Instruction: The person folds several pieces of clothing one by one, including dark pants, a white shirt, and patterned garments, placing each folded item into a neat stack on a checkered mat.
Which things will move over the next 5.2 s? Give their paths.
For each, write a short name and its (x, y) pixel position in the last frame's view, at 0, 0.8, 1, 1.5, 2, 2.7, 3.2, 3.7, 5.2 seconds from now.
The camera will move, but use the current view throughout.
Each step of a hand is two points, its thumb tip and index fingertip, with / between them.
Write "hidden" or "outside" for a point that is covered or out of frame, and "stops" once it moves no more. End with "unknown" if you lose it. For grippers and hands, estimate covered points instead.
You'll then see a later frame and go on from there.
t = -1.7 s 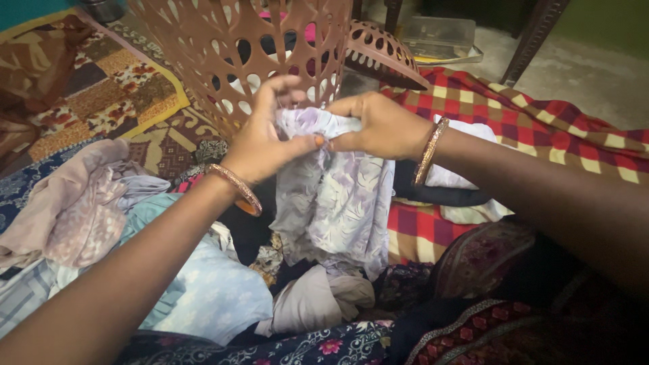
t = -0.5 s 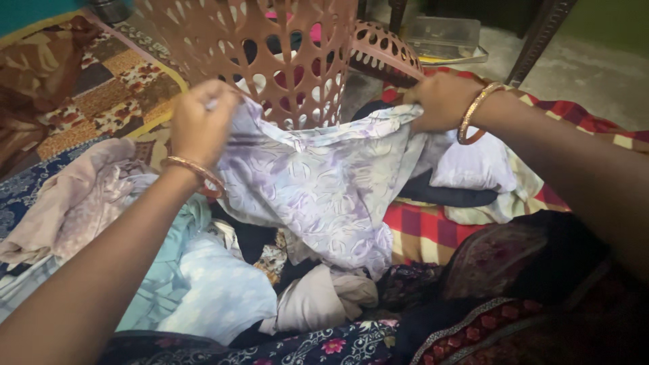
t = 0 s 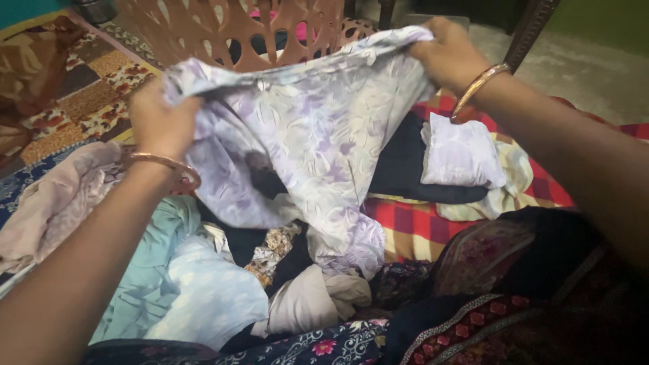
white and lavender floral garment: (299, 142) (317, 163) (329, 177) (312, 171) (318, 160) (322, 148) (304, 147) (297, 143) (304, 215)
left hand: (194, 98)/(189, 82) (215, 85)/(232, 103) (286, 95)/(306, 105) (304, 118)/(315, 93) (250, 119)/(270, 96) (240, 98)/(252, 81) (266, 77)/(250, 7) (245, 41)/(238, 6) (276, 136)/(281, 113)
right hand: (410, 51)/(415, 42) (383, 64)/(380, 81) (327, 100)/(317, 107) (337, 151)/(310, 88) (353, 85)/(340, 70) (362, 48)/(354, 58) (312, 138)/(296, 122) (332, 184)/(334, 186) (347, 179)/(325, 201)

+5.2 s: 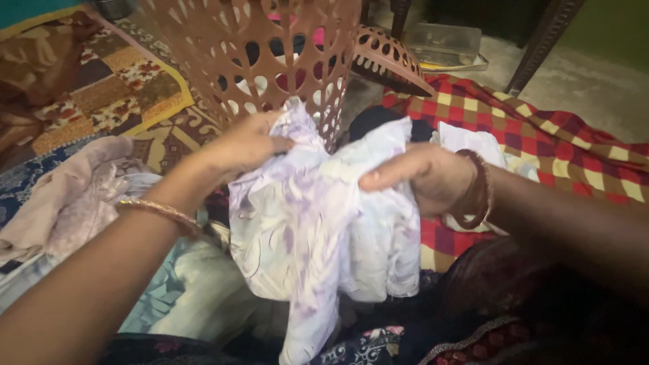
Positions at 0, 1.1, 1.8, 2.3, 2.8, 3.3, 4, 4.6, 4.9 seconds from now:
white and lavender floral garment: (319, 218) (312, 145) (334, 169) (354, 167) (346, 159) (347, 154) (349, 146) (365, 106) (357, 107)
left hand: (294, 137)/(299, 114) (294, 14)/outside (265, 92)/(275, 112) (323, 132)/(337, 130) (324, 130)/(337, 108) (300, 80)/(309, 36) (228, 78)/(253, 106) (310, 95)/(328, 108) (288, 84)/(339, 94)
right hand: (368, 185)/(345, 205) (369, 232)/(364, 232) (376, 97)/(330, 104) (377, 91)/(369, 110) (371, 89)/(359, 83) (362, 130)/(342, 124) (414, 88)/(371, 90) (400, 62)/(346, 60) (383, 80)/(340, 73)

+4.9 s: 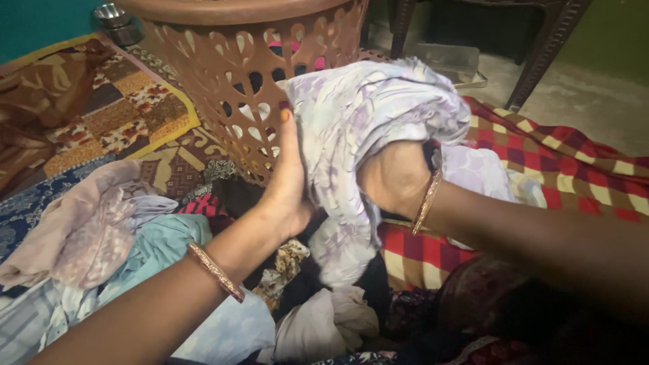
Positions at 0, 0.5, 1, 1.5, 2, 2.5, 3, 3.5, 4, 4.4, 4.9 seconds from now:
white and lavender floral garment: (355, 137) (308, 168) (306, 234) (361, 231) (354, 257) (392, 173) (397, 167) (398, 151) (395, 164) stops
left hand: (288, 117)/(338, 123) (272, 147)/(270, 123) (306, 201)/(332, 166) (329, 220)/(325, 172) (327, 238)/(335, 224) (350, 166)/(364, 159) (370, 139)/(378, 128) (398, 146)/(393, 124) (397, 166)/(392, 139) (394, 178)/(392, 149) (385, 189)/(378, 156)
right hand: (380, 111)/(338, 105) (336, 203)/(324, 209) (338, 210)/(324, 138) (346, 214)/(337, 195) (379, 247)/(374, 229) (413, 176)/(410, 158) (437, 140)/(439, 137) (402, 143)/(406, 122) (396, 164)/(401, 143) (393, 175)/(400, 152) (386, 187)/(387, 162)

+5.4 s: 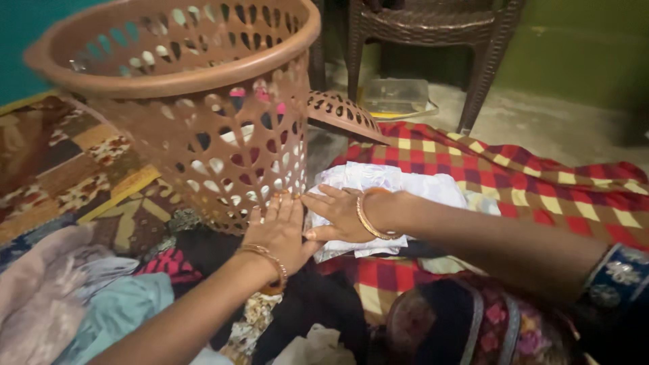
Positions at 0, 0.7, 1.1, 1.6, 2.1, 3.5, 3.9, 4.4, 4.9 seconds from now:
brown and cream patterned top with black trim: (253, 319) (253, 319) (253, 319) (253, 319) (266, 319) (227, 275) (264, 264) (282, 245) (265, 254)
left hand: (318, 239)/(295, 197) (226, 316)/(215, 271) (201, 352)/(198, 325) (165, 364)/(195, 324) outside/(246, 337) (216, 215)/(211, 217) (258, 262)/(252, 231) (229, 237)/(230, 254) (245, 191)/(246, 209)
right hand: (312, 238)/(306, 195) (276, 281)/(236, 251) (266, 308)/(245, 286) (270, 314)/(249, 289) (287, 303)/(266, 280) (232, 270)/(248, 249) (273, 191)/(265, 188) (294, 174)/(290, 143) (272, 217)/(262, 185)

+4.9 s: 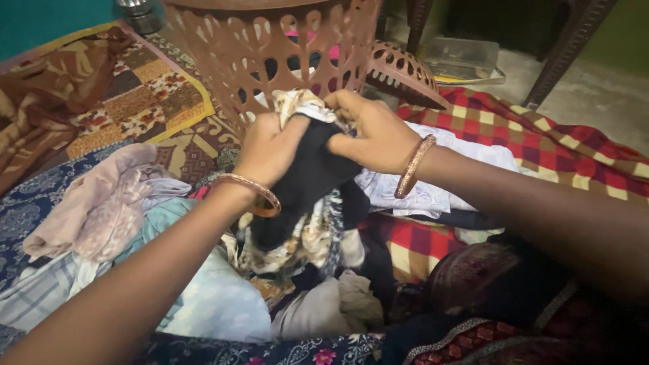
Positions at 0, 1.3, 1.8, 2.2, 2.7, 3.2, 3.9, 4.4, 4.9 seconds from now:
brown and cream patterned top with black trim: (304, 188) (334, 184) (335, 115) (338, 158) (349, 181) (351, 196) (365, 162) (371, 133) (351, 162)
left hand: (302, 115)/(300, 134) (234, 145)/(233, 130) (216, 35)/(214, 10) (248, 94)/(254, 88) (276, 104)/(291, 124) (340, 105)/(353, 116) (335, 117)/(344, 92) (331, 83)/(340, 57) (322, 72)/(336, 73)
right hand: (330, 138)/(322, 107) (410, 121)/(409, 90) (459, 30)/(463, 18) (451, 50)/(446, 54) (423, 81)/(415, 91) (345, 139)/(331, 117) (383, 91)/(375, 66) (382, 71)/(388, 43) (352, 116)/(361, 50)

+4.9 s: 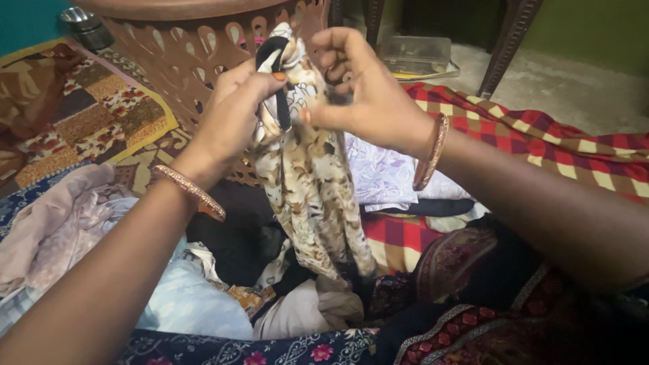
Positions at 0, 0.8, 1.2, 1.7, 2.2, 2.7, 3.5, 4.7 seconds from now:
brown and cream patterned top with black trim: (309, 167) (347, 161) (320, 185) (303, 170) (316, 186) (316, 177) (335, 209) (375, 186)
left hand: (275, 78)/(290, 79) (333, 185)/(339, 150) (274, 105)/(306, 108) (231, 95)/(271, 100) (271, 130)/(283, 133) (292, 143)/(304, 128) (318, 152)/(329, 157) (304, 169)/(294, 158)
right hand: (309, 120)/(311, 54) (375, 27)/(351, 39) (345, 97)/(340, 132) (367, 88)/(363, 109) (362, 118)/(365, 128) (347, 117)/(340, 101) (348, 191)/(323, 133) (382, 158)/(368, 132)

